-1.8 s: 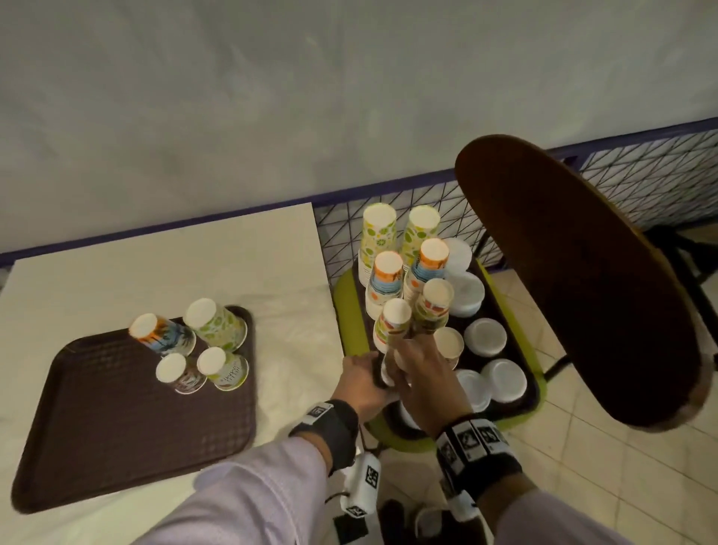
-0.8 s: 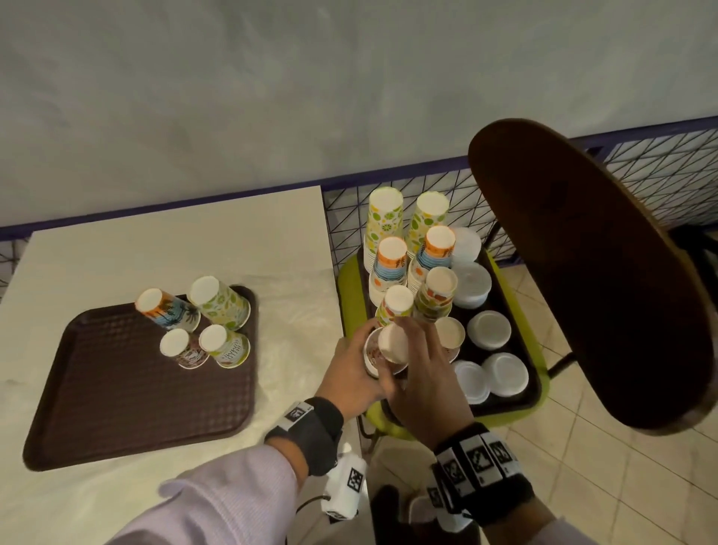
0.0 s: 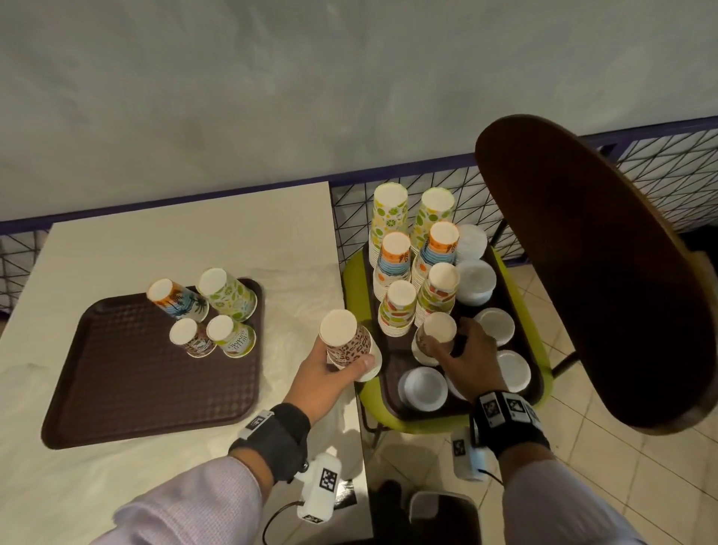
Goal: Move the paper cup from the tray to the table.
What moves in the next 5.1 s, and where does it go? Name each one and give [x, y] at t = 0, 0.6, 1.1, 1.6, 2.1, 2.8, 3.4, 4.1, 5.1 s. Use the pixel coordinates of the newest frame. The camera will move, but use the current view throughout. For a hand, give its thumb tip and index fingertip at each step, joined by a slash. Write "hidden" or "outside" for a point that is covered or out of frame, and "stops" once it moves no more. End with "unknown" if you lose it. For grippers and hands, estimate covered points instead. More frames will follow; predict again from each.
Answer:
brown patterned paper cup stack: [349, 344] [340, 342] [324, 335] [284, 279] [275, 286] stops
brown patterned paper cup stack: [434, 338] [431, 339] [441, 342] [413, 347] [385, 340] [319, 322] [296, 314] [301, 321] [301, 321]
colorful fruit-print paper cup stack: [397, 308] [397, 308] [397, 308] [397, 308] [397, 308] [397, 308] [392, 316] [403, 336] [358, 339]
left hand: [368, 358]/[344, 327] [364, 354]/[339, 329] [348, 345]/[324, 324] [306, 288]/[276, 279] [299, 293]/[270, 298] [339, 340]/[319, 310] [317, 326]/[286, 309] [393, 381]/[371, 340] [381, 352]/[361, 328]
right hand: [426, 337]/[452, 329] [410, 351]/[439, 331] [420, 357]/[448, 324] [390, 372]/[414, 328] [363, 365]/[384, 320] [362, 344]/[370, 301] [393, 320]/[394, 291] [416, 353]/[419, 321] [430, 317]/[458, 294]

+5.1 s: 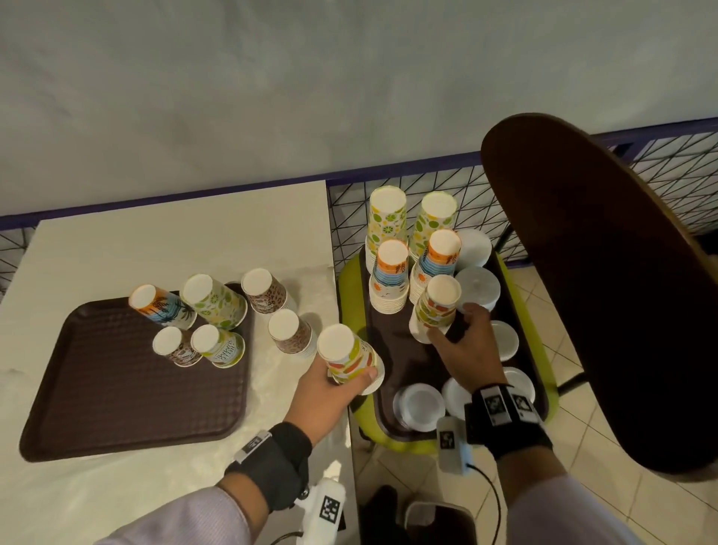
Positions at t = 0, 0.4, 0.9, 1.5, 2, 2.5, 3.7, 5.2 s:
colorful fruit-print paper cup stack: [349, 357] [337, 374] [299, 390] [258, 368] [259, 376] stops
colorful fruit-print paper cup stack: [435, 308] [434, 305] [424, 312] [402, 356] [361, 377] [301, 398] [283, 420] [278, 417]
blue and orange paper cup stack: [389, 275] [389, 275] [389, 275] [389, 275] [389, 275] [389, 275] [391, 313] [409, 322]
left hand: [373, 374]/[353, 343] [358, 391]/[341, 359] [329, 406]/[310, 381] [285, 384]/[251, 357] [296, 429]/[258, 426] [338, 431]/[317, 387] [320, 435]/[282, 407] [438, 347]/[408, 312]
right hand: [428, 332]/[459, 307] [409, 321]/[447, 302] [409, 336]/[440, 302] [375, 380]/[404, 338] [341, 407]/[359, 359] [320, 427]/[312, 378] [392, 304]/[389, 272] [408, 330]/[419, 280]

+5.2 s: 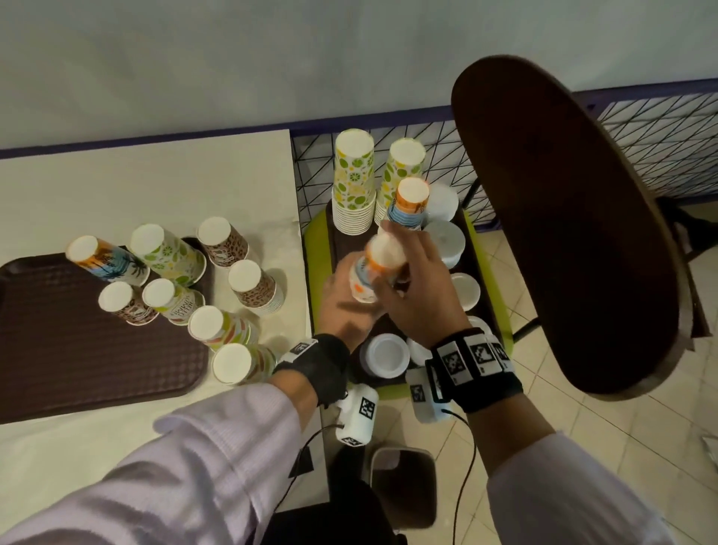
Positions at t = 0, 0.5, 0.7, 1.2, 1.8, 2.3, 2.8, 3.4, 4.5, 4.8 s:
blue and orange paper cup stack: [376, 267] [329, 263] [324, 264] [317, 271] [89, 383] [162, 417] [160, 423] stops
blue and orange paper cup stack: [407, 206] [403, 215] [394, 223] [365, 247] [391, 279] [312, 420] [278, 432] [226, 448] [245, 449] [245, 449]
left hand: [404, 293]/[375, 260] [365, 285]/[338, 258] [361, 286]/[333, 260] [359, 297]/[332, 262] [186, 409]/[164, 358] [203, 444]/[181, 392] [199, 462]/[155, 434] [244, 489]/[217, 445] [376, 478]/[367, 429] [382, 291]/[342, 244]
right hand: [374, 273]/[386, 223] [379, 222]/[419, 195] [378, 238]/[408, 210] [357, 276]/[377, 237] [356, 315]/[395, 272] [281, 460]/[304, 418] [237, 478]/[274, 414] [198, 499]/[233, 418] [411, 353]/[411, 329] [466, 249]/[494, 206]

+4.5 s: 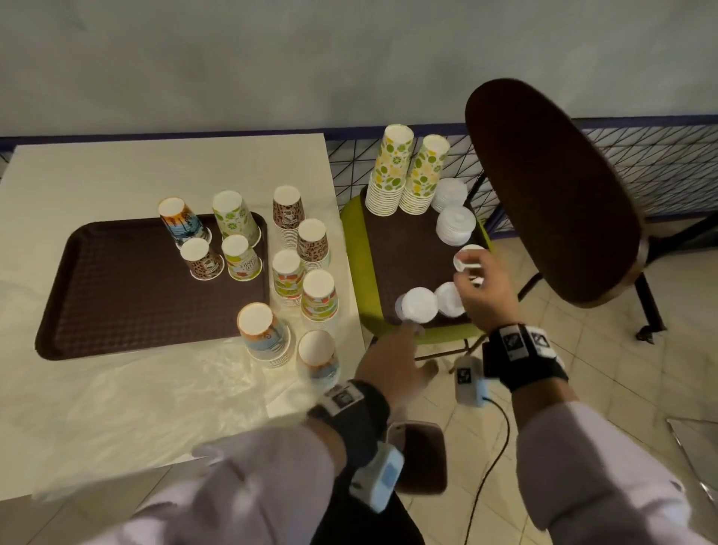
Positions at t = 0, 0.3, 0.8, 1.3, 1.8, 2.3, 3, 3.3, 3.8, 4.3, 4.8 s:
tall lime-print paper cup stack: [389, 170] [389, 170] [389, 170] [391, 167] [391, 189] [405, 180] [418, 106] [417, 25] [86, 216] [117, 344] [153, 348]
tall lime-print paper cup stack: [424, 174] [424, 174] [424, 174] [426, 189] [426, 220] [420, 222] [498, 181] [522, 142] [382, 164] [182, 328] [199, 356]
left hand: [437, 363]/[425, 333] [433, 231]/[400, 199] [407, 160]/[363, 133] [416, 165]/[386, 143] [410, 207]/[388, 181] [426, 191]/[393, 171] [456, 127]/[416, 111] [471, 62]/[431, 25] [140, 295]/[131, 217] [129, 389]/[88, 336] [170, 380]/[141, 345]
right hand: [457, 274]/[457, 257] [493, 202]/[512, 172] [427, 165]/[458, 132] [428, 182]/[447, 153] [416, 223]/[436, 200] [412, 237]/[433, 207] [475, 190]/[509, 166] [496, 159]/[527, 130] [317, 235]/[365, 154] [124, 389]/[180, 328] [171, 395]/[211, 344]

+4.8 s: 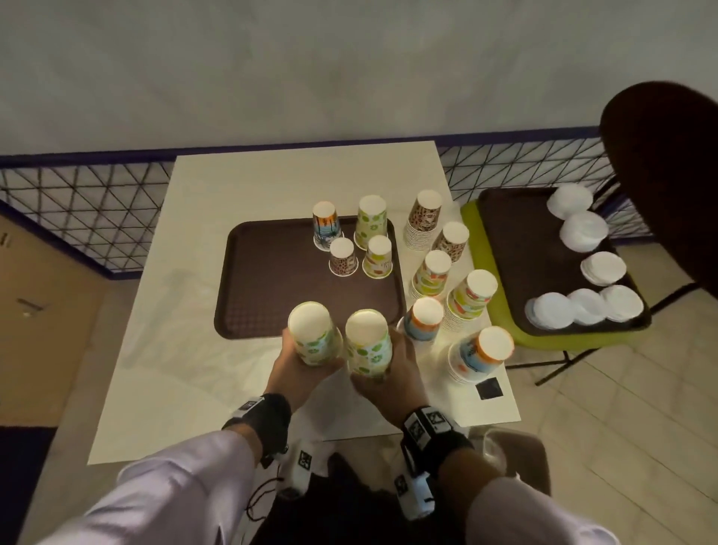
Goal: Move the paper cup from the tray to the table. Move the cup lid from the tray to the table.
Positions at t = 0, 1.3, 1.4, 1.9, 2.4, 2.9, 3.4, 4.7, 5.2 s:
tall lime-print paper cup stack: [368, 344] [372, 358] stops
white cup lid stack: [550, 311] [550, 311] [550, 311] [550, 311] [549, 308] [552, 310] [562, 308] [559, 305] [640, 294]
white cup lid stack: [587, 307] [587, 307] [587, 307] [587, 307] [587, 307] [587, 307] [587, 307] [562, 301] [647, 282]
left hand: [342, 364]/[310, 331] [615, 405]/[602, 388] [611, 363]/[598, 353] [559, 301]/[533, 289] [555, 309]/[532, 290] [560, 308]/[540, 293] [568, 301]/[556, 286] [562, 298]/[554, 276] [651, 283]/[640, 261]
right hand: [352, 376]/[379, 334] [632, 401]/[636, 409] [648, 378]/[650, 383] [586, 326]/[579, 333] [573, 312]/[566, 327] [572, 325]/[566, 328] [600, 303]/[598, 280] [561, 315]/[565, 285] [646, 304]/[651, 266]

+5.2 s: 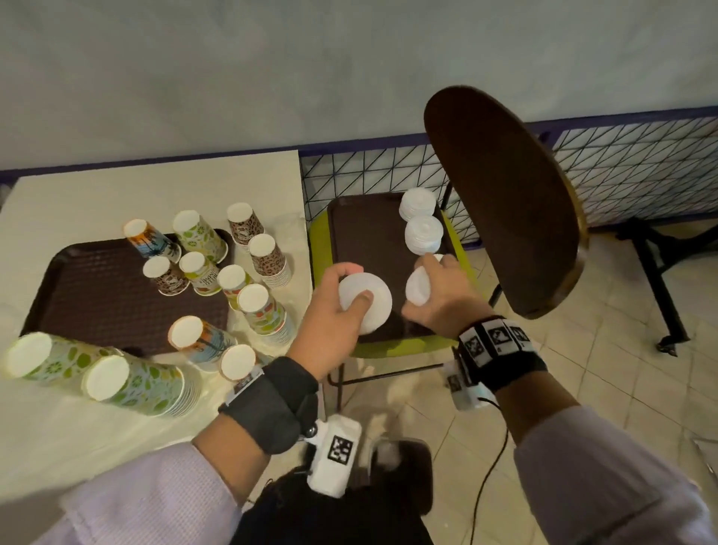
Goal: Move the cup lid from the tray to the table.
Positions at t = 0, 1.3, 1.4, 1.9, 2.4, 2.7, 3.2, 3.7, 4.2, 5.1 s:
white cup lid stack: [365, 302] outside outside [12, 405] outside outside outside hidden hidden hidden
white cup lid stack: [420, 285] outside outside [56, 411] [64, 405] [64, 405] [64, 405] hidden hidden hidden
white cup lid stack: [448, 305] [448, 305] [448, 305] [448, 305] [448, 305] [448, 305] [448, 305] [448, 305] [445, 305] [431, 308]
left hand: [367, 290]/[360, 268] outside outside outside outside outside [214, 421]/[222, 388] [414, 335]/[409, 308] [422, 307]/[411, 287] [428, 286]/[429, 290]
right hand: [404, 309]/[417, 269] outside outside [21, 435]/[28, 393] outside outside [310, 363]/[314, 347] [456, 324]/[465, 304] [449, 301]/[465, 289] [427, 300]/[433, 286]

